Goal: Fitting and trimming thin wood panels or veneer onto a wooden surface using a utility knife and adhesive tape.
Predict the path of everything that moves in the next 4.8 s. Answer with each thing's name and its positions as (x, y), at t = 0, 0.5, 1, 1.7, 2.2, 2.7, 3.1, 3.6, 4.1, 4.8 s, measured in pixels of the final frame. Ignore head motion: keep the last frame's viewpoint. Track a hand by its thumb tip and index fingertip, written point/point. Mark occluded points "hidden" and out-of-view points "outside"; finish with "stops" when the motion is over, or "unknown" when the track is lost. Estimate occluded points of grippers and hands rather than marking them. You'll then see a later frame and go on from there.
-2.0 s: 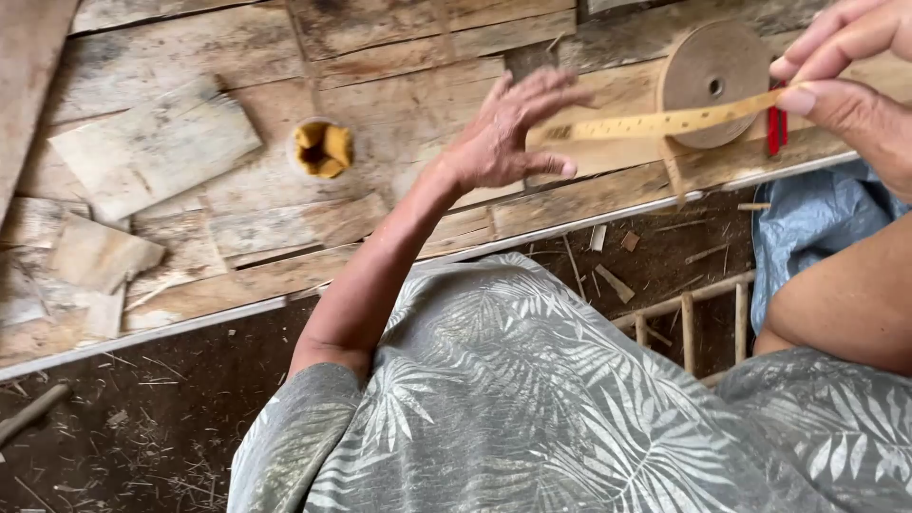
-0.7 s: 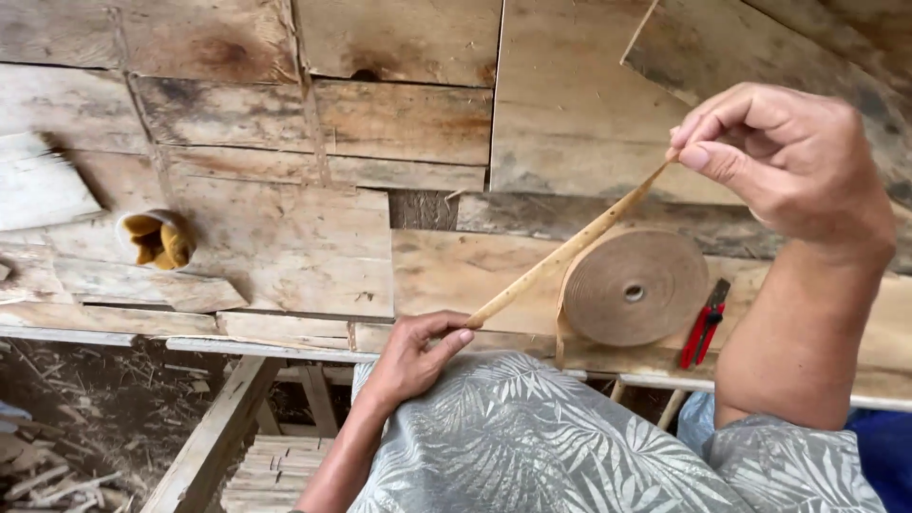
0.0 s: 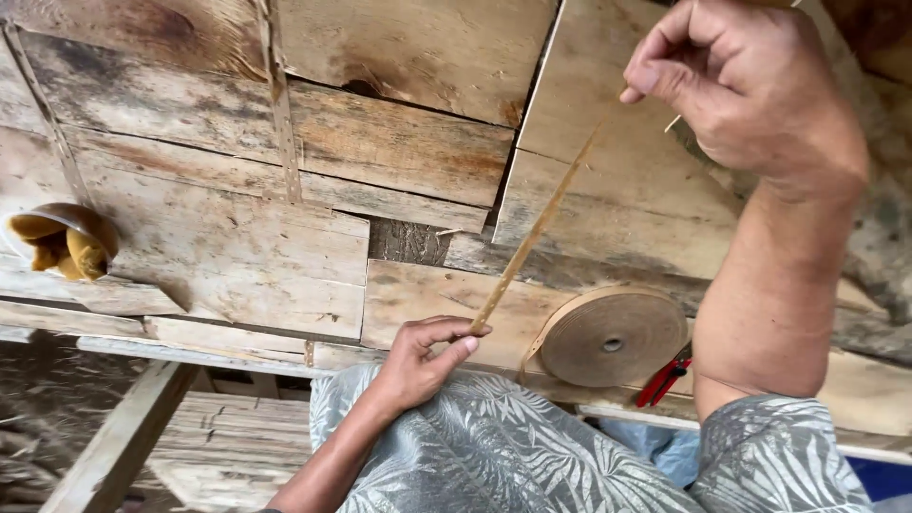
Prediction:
perforated brown paper tape strip: (544, 217) (585, 169) (574, 112) (545, 110) (532, 91) (536, 87) (532, 89) (521, 94) (514, 101) (504, 116)
left hand: (477, 344)/(488, 327) (573, 314)/(586, 299) (569, 269)/(571, 244) (513, 235)/(523, 246) (489, 224)/(502, 238) (495, 213)/(514, 229) (494, 213)/(514, 227) (491, 212)/(511, 228) (487, 214)/(509, 226) (480, 214)/(501, 225)
right hand: (623, 68)/(636, 73) outside/(602, 5) outside outside outside outside outside outside outside (524, 27)/outside

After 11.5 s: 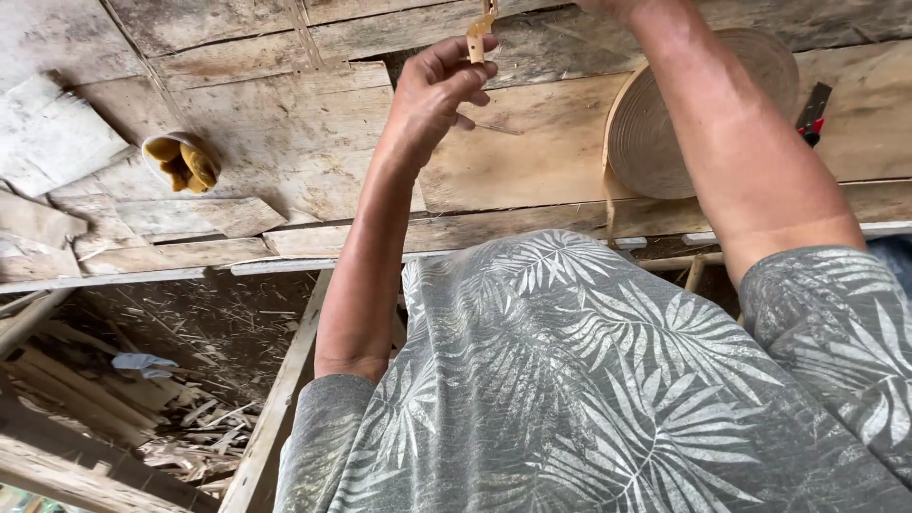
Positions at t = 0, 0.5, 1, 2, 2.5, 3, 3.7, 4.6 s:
perforated brown paper tape strip: (479, 31) (457, 23) (478, 31) (489, 63) (486, 44) (483, 23) (484, 13) (488, 13)
red utility knife: (812, 117) (812, 117) (812, 117) (831, 106) (519, 57) (498, 51) (490, 50) (493, 41)
left hand: (479, 80)/(495, 44) (455, 44)/(449, 73) (474, 64)/(475, 87) (461, 26)/(449, 56) unknown

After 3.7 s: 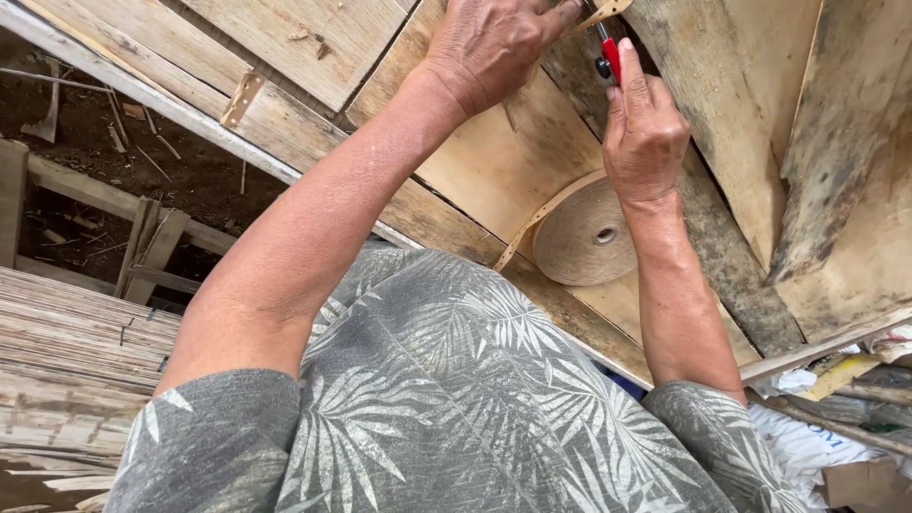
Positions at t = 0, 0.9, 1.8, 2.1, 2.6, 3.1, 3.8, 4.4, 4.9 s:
perforated brown paper tape strip: (604, 11) (603, 16) (598, 18) (594, 22) (556, 30) (543, 37) (544, 40) (541, 37) (563, 25)
red utility knife: (608, 57) (616, 50) (649, 56) (692, 75) (663, 82) (647, 70) (621, 74) (648, 82) (641, 51)
left hand: (518, 28)/(574, 4) (524, 36)/(581, 11) (520, 31)/outside (549, 27)/(591, 5) (540, 23)/outside (530, 22)/outside (539, 9)/(565, 14) (529, 4)/outside (549, 27)/outside
right hand: (612, 85)/(630, 48) (618, 80)/(635, 41) (640, 88)/(651, 58) (652, 129)/(670, 85) (567, 124)/(622, 95) (549, 101)/(608, 79) (521, 115)/(590, 85) (566, 114)/(605, 87) (612, 116)/(618, 65)

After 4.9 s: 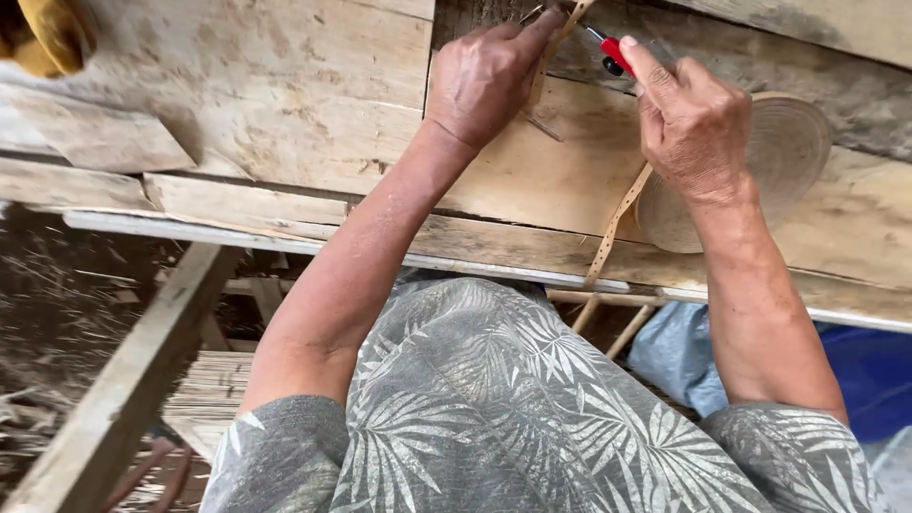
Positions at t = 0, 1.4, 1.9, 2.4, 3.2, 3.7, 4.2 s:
perforated brown paper tape strip: (559, 36) (549, 48) (548, 67) stops
red utility knife: (613, 53) (610, 45) (628, 60) (624, 88) (603, 81) stops
left hand: (548, 44)/(557, 10) (522, 35)/(562, 9) (546, 38)/(553, 22) (545, 46)/(561, 18) (537, 43)/(558, 23) stops
right hand: (652, 86)/(629, 42) (667, 55)/(624, 29) (663, 80)/(645, 45) (623, 115)/(650, 68) (597, 114)/(633, 61) (584, 117)/(625, 69) (588, 112)/(629, 67)

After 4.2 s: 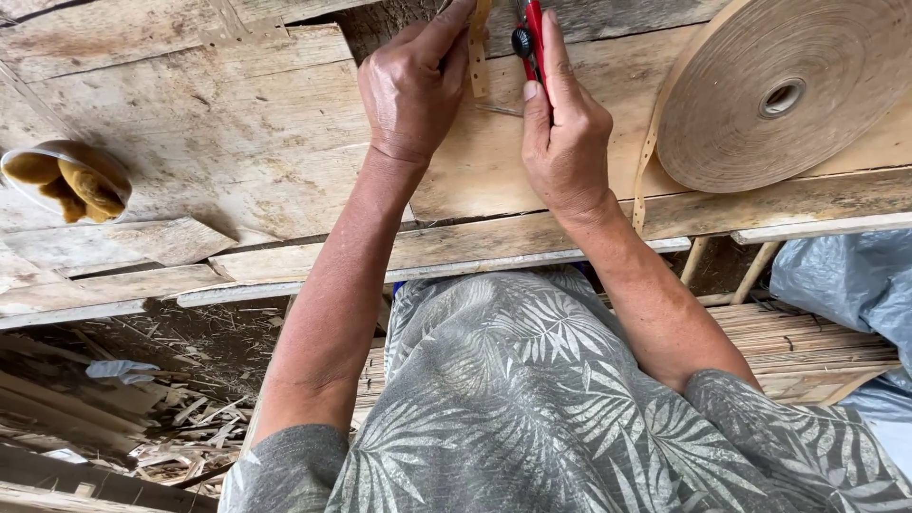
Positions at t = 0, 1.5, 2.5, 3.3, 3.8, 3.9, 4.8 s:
perforated brown paper tape strip: (479, 40) (478, 59) (467, 56) (458, 33) (462, 27) (466, 23) (526, 37)
red utility knife: (530, 40) (546, 67) (523, 78) (588, 194) (599, 200) (601, 201) (621, 212)
left hand: (462, 26)/outside (457, 33)/(469, 33) (446, 27)/(444, 31) (440, 12)/(437, 20) (446, 23)/(439, 38) (447, 26)/(441, 42) (454, 106)/(471, 88)
right hand: (537, 81)/(555, 20) (542, 84)/(548, 21) (522, 83)/(512, 13) (606, 200)/(623, 176) (487, 52)/(485, 72) (490, 58)/(491, 71) (544, 108)/(534, 112)

